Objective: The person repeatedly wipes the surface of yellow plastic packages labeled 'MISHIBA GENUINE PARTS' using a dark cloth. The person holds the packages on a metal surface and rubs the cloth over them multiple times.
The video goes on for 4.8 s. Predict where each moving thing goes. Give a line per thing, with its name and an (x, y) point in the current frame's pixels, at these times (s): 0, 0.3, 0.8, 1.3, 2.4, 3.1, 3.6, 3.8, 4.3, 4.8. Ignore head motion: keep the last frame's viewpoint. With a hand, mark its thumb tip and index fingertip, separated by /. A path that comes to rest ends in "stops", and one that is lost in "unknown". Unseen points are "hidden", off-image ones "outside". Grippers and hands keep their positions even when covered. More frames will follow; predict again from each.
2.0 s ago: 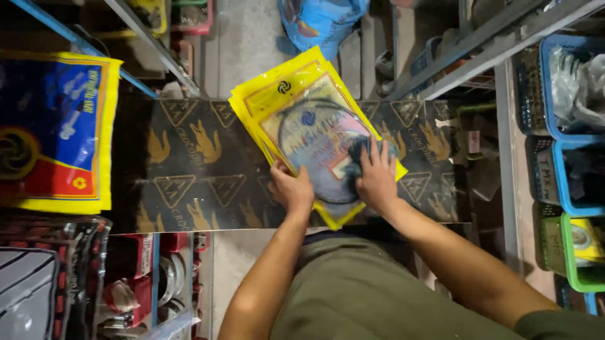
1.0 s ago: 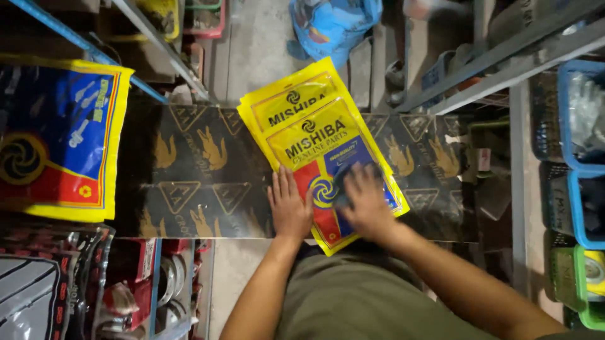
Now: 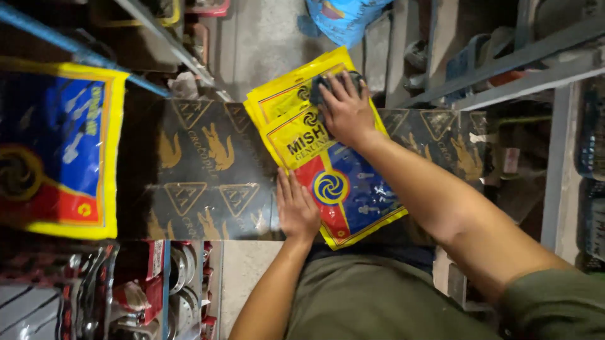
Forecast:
dark cloth: (338, 88) (335, 143) (406, 179) (332, 164) (331, 181) (321, 112) (323, 105) (318, 118) (299, 167) (329, 83)
yellow MISHIBA plastic package: (333, 168) (344, 166) (331, 160) (341, 164) (340, 157) (333, 158) (328, 160) (329, 157) (334, 157) (334, 164)
right hand: (322, 108)/(319, 88) (323, 162)/(320, 139) (390, 193)/(397, 179) (325, 178)/(318, 160) (322, 200)/(319, 181) (316, 117)/(317, 114) (324, 113)/(323, 107) (312, 132)/(311, 131) (301, 170)/(291, 166) (325, 96)/(321, 80)

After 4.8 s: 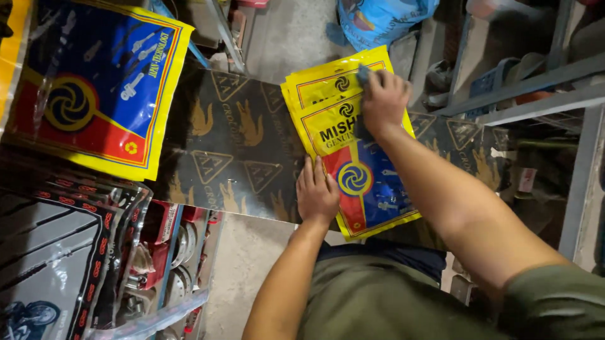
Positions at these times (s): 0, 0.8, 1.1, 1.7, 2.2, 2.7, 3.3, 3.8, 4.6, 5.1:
dark cloth: (371, 80) (406, 194) (363, 194) (390, 160) (403, 150) (382, 160) (382, 132) (352, 120) (378, 108) (355, 137)
yellow MISHIBA plastic package: (359, 162) (355, 157) (369, 162) (374, 162) (372, 162) (374, 160) (372, 168) (365, 163) (367, 163) (372, 158)
left hand: (329, 175)/(319, 155) (336, 169)/(313, 160) (338, 168)/(322, 155) (342, 171)/(328, 151) (344, 173)/(330, 154) (343, 175)/(330, 157) (340, 180)/(320, 160) (336, 183)/(317, 162) (338, 177)/(319, 158) (336, 175)/(318, 153)
right hand: (364, 93)/(363, 76) (402, 205)/(411, 190) (360, 208)/(355, 190) (376, 180)/(381, 158) (391, 164)/(396, 146) (373, 172)/(373, 152) (371, 144)/(369, 122) (345, 136)/(333, 125) (369, 125)/(363, 107) (348, 157)/(341, 135)

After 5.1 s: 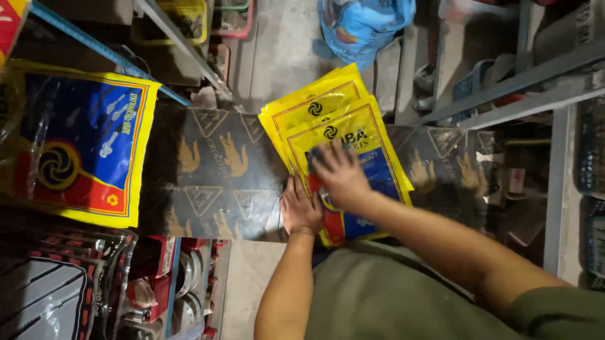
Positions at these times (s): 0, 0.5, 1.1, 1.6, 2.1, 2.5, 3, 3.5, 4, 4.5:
dark cloth: (327, 159) (336, 146) (325, 129) (338, 101) (354, 186) (323, 180) (294, 142) (354, 157) (364, 163) (363, 187)
yellow MISHIBA plastic package: (348, 175) (341, 175) (341, 172) (340, 172) (339, 169) (341, 173) (337, 171) (336, 171) (323, 175) (270, 207)
left hand: (317, 195)/(296, 176) (313, 192)/(296, 175) (311, 192)/(295, 176) (311, 191)/(296, 177) (309, 189)/(295, 175) (309, 193)/(295, 176) (307, 190)/(293, 176) (308, 189)/(294, 177) (283, 193)/(282, 199) (223, 244)/(228, 245)
right hand: (324, 178)/(313, 159) (323, 164)/(322, 144) (313, 147)/(308, 128) (320, 121)/(323, 101) (353, 204)/(342, 190) (326, 191)/(315, 175) (296, 157)/(282, 148) (350, 178)/(342, 159) (370, 177)/(367, 157) (346, 210)/(352, 185)

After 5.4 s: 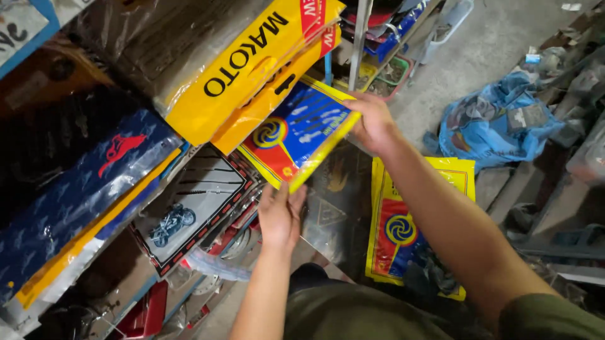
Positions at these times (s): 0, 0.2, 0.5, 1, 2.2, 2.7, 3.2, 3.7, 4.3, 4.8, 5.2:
dark cloth: (427, 271) (427, 271) (427, 271) (427, 271) (427, 271) (450, 251) (474, 201) (438, 209) (417, 222) (400, 196) (422, 156)
yellow MISHIBA plastic package: (288, 127) (282, 127) (280, 117) (280, 118) (348, 93) stops
yellow MISHIBA plastic package: (416, 222) (416, 222) (416, 222) (416, 222) (473, 196) (464, 201) (452, 203) (452, 220) (452, 213) (447, 215) (454, 209)
left hand: (283, 182)/(284, 178) (280, 178)/(283, 177) (268, 170)/(277, 173) (279, 169)/(283, 170) (429, 179)/(423, 174) (422, 231)/(417, 203) (414, 227)/(411, 203) (409, 235)/(409, 212) (401, 239)/(394, 201) (400, 232)/(389, 193) (408, 228)/(391, 193)
right hand: (347, 108)/(346, 101) (334, 119)/(339, 116) (328, 110)/(334, 112) (323, 108)/(329, 111) (447, 188)/(446, 183) (440, 251)/(454, 236) (468, 206)/(489, 195) (429, 216)/(434, 198) (421, 237)/(417, 221) (409, 215)/(404, 200) (417, 174)/(413, 158)

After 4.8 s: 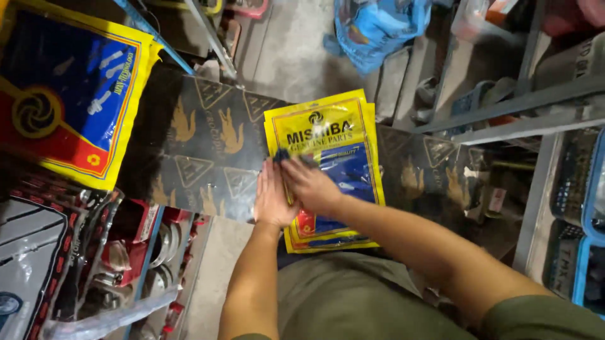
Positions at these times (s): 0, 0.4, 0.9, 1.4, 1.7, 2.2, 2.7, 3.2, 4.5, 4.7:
dark cloth: (291, 162) (294, 116) (334, 157) (289, 134) (328, 104) (321, 114) (305, 160) (326, 123) (303, 128) (309, 122)
right hand: (301, 181)/(290, 169) (292, 138)/(281, 123) (330, 177)/(325, 159) (292, 157)/(283, 139) (318, 131)/(315, 109) (312, 139)/(307, 120) (304, 184)/(296, 165) (321, 147)/(317, 128) (305, 152)/(294, 135) (308, 146)/(297, 130)

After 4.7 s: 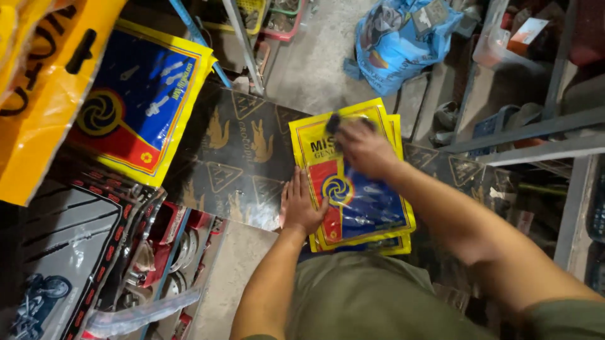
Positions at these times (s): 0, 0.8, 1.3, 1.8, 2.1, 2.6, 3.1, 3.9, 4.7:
dark cloth: (344, 127) (368, 120) (343, 187) (327, 171) (347, 182) (327, 132) (361, 131) (331, 161) (339, 163)
left hand: (329, 199)/(304, 171) (326, 199)/(301, 171) (327, 197)/(302, 168) (326, 201)/(302, 171) (327, 201)/(302, 172) (330, 201)/(303, 173) (327, 201)/(302, 173) (299, 159)/(277, 133) (325, 177)/(312, 152)
right hand: (342, 150)/(333, 134) (349, 138)/(358, 117) (342, 210)/(337, 190) (331, 193)/(321, 173) (357, 203)/(341, 189) (328, 160)/(317, 138) (353, 157)/(347, 138) (334, 187)/(324, 163) (342, 183)/(333, 168)

